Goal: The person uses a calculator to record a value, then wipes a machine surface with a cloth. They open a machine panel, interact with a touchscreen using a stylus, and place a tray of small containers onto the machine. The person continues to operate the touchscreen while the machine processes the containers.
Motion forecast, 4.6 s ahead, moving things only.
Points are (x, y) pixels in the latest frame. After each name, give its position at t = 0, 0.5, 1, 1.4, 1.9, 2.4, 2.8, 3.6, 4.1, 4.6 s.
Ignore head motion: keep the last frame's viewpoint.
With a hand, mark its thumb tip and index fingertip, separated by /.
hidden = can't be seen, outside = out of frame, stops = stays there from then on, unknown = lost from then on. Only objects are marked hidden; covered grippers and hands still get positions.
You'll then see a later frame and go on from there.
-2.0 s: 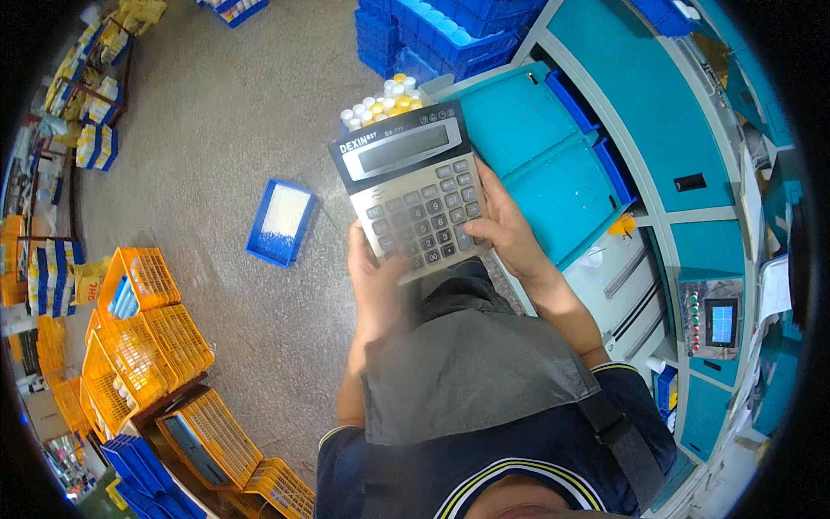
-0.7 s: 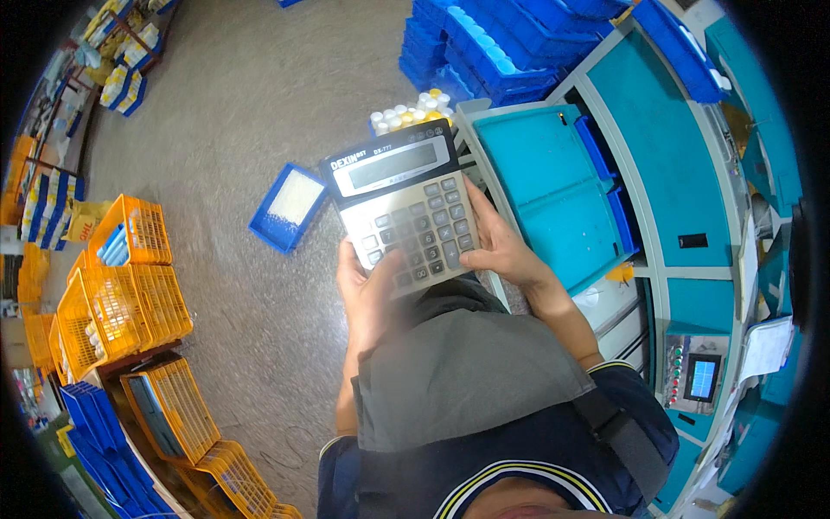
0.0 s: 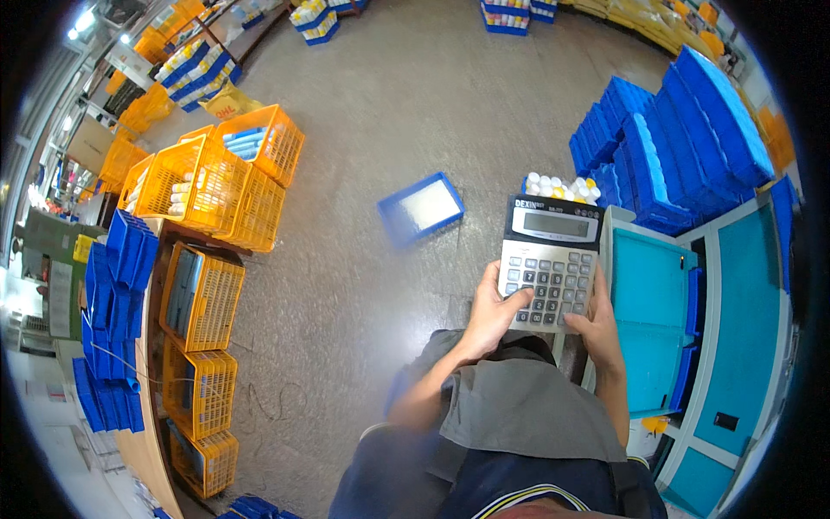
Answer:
silver and black calculator: (550, 263) (537, 262) (548, 264) (551, 263) (586, 273) (764, 413) hidden hidden hidden hidden
blue tray of white pellets: (421, 210) (421, 210) (421, 210) (421, 210) (421, 210) (421, 210) (421, 210) (421, 210) (424, 218) (450, 127)
left hand: (530, 290)/(519, 265) (513, 304)/(508, 264) (525, 305)/(517, 265) (523, 304)/(518, 266) (553, 283)/(552, 269) (582, 294)/(574, 253) (489, 204)/(428, 165) (416, 288)/(392, 301) (411, 274)/(391, 290) (407, 143)/(405, 149)
right hand: (567, 317)/(586, 257) (562, 314)/(582, 249) (578, 330)/(591, 257) (579, 326)/(592, 256) (612, 322)/(617, 296) (740, 430)/(747, 429) (695, 287)/(693, 277) (435, 246)/(438, 251) (443, 247)/(446, 250) (498, 153)/(505, 161)

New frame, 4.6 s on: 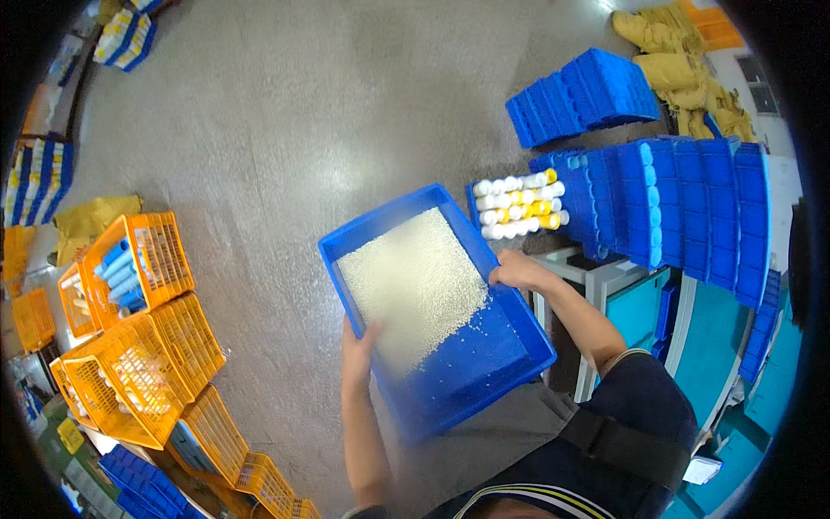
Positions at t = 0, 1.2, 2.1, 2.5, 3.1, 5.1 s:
blue tray of white pellets: (434, 309) (606, 68) (613, 65) (640, 81) hidden (638, 99)
left hand: (365, 323)/(353, 306) (523, 30)/(545, 21) (538, 29)/(547, 34) (590, 47)/(598, 52) (524, 144)/(520, 143) (363, 470)/(370, 461)
right hand: (488, 277)/(493, 274) (616, 173)/(615, 178) (622, 118)/(620, 132) (547, 189)/(543, 196) (302, 185)/(301, 176) outside

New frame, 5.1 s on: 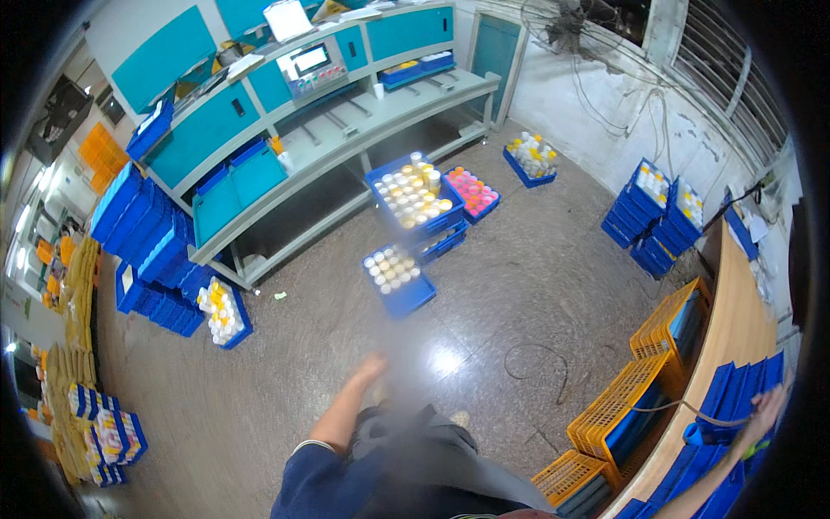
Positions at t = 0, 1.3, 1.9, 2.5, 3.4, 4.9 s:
green air blow gun with hose: hidden (280, 232) (277, 175) (243, 203) (250, 196) (289, 179)
left hand: (388, 359)/(386, 354) (297, 240)/(301, 238) (250, 185)/(255, 178) (229, 224)/(238, 235) (230, 245)/(235, 251) (232, 192)/(234, 196)

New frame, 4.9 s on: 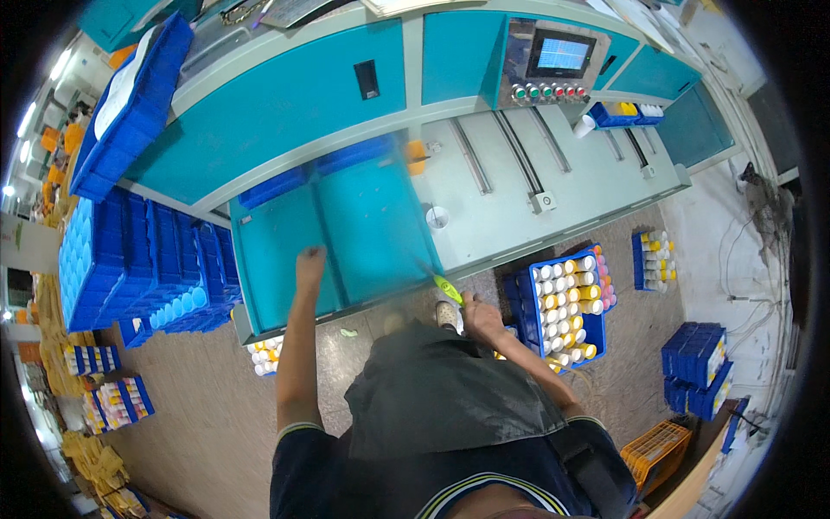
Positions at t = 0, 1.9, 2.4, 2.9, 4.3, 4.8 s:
green air blow gun with hose: (447, 288) (346, 34) (336, 9) (232, 72) (310, 96) (428, 101)
teal machine door with black latch: (272, 114) hidden hidden (194, 347) (138, 354) (145, 345)
right hand: (459, 314)/(467, 299) (346, 42)/(359, 49) (341, 20)/(349, 31) (240, 84)/(255, 85) (314, 113)/(324, 115) (426, 124)/(440, 121)

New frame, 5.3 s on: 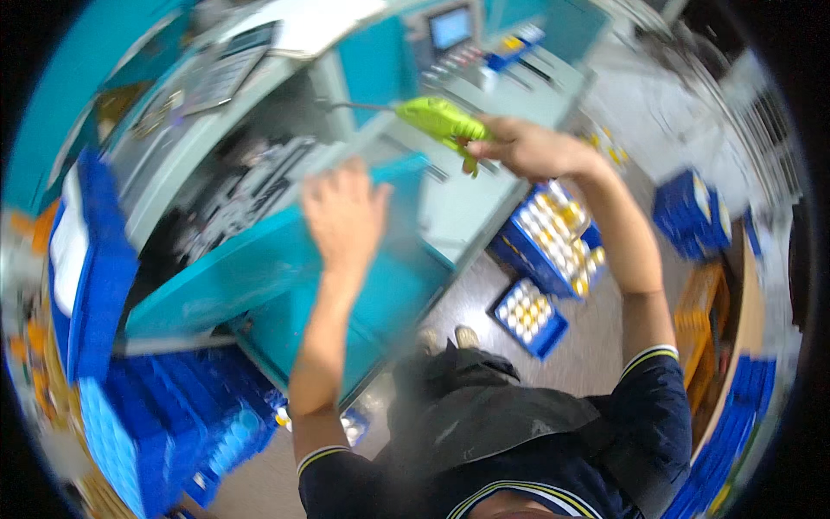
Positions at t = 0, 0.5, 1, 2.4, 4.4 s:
green air blow gun with hose: (444, 122) (726, 315) (688, 460) (741, 337) hidden
teal machine door with black latch: (279, 253) (234, 168) (224, 216) stops
left hand: (381, 189)/(353, 160) (292, 151)/(287, 112) (569, 462)/(589, 442) (616, 383)/(613, 384) (475, 434)/(476, 433)
right hand: (471, 148)/(469, 150) (724, 344)/(736, 321) (681, 461)/(682, 450) (732, 350)/(731, 345) unknown

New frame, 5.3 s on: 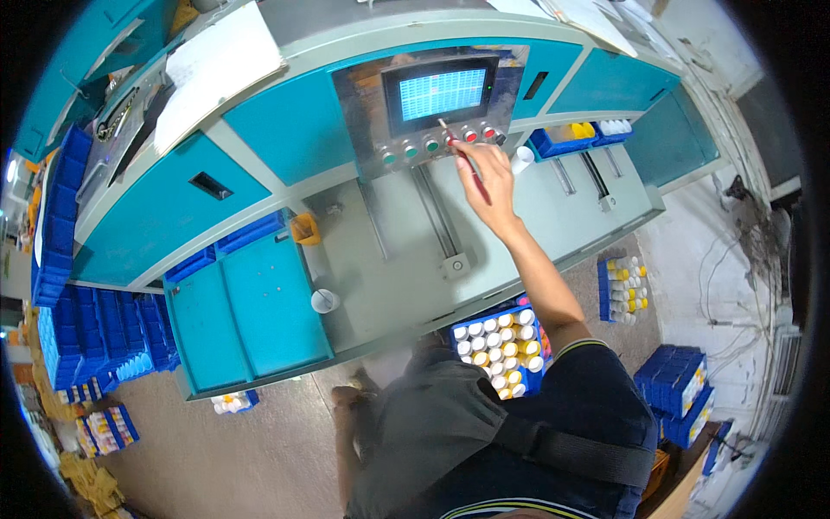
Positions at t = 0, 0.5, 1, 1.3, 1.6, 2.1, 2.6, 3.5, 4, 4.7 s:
red stylus pen: (463, 152) (457, 152) (469, 159) (468, 156) (487, 130) (490, 131) (480, 125) (477, 122) (477, 122) (477, 137)
left hand: (359, 401)/(354, 397) (240, 448)/(245, 446) (205, 425)/(209, 415) (211, 406)/(198, 395) (210, 336)/(193, 310) (249, 325)/(237, 302) (244, 318)/(231, 299) stops
right hand: (462, 161)/(459, 145) (451, 153)/(448, 140) (453, 149)/(451, 135) (454, 146)/(451, 132) (477, 122)/(474, 109) (478, 124)/(477, 110) (466, 117)/(466, 101) (466, 115)/(462, 100) (463, 115)/(462, 101) (463, 131)/(463, 117)

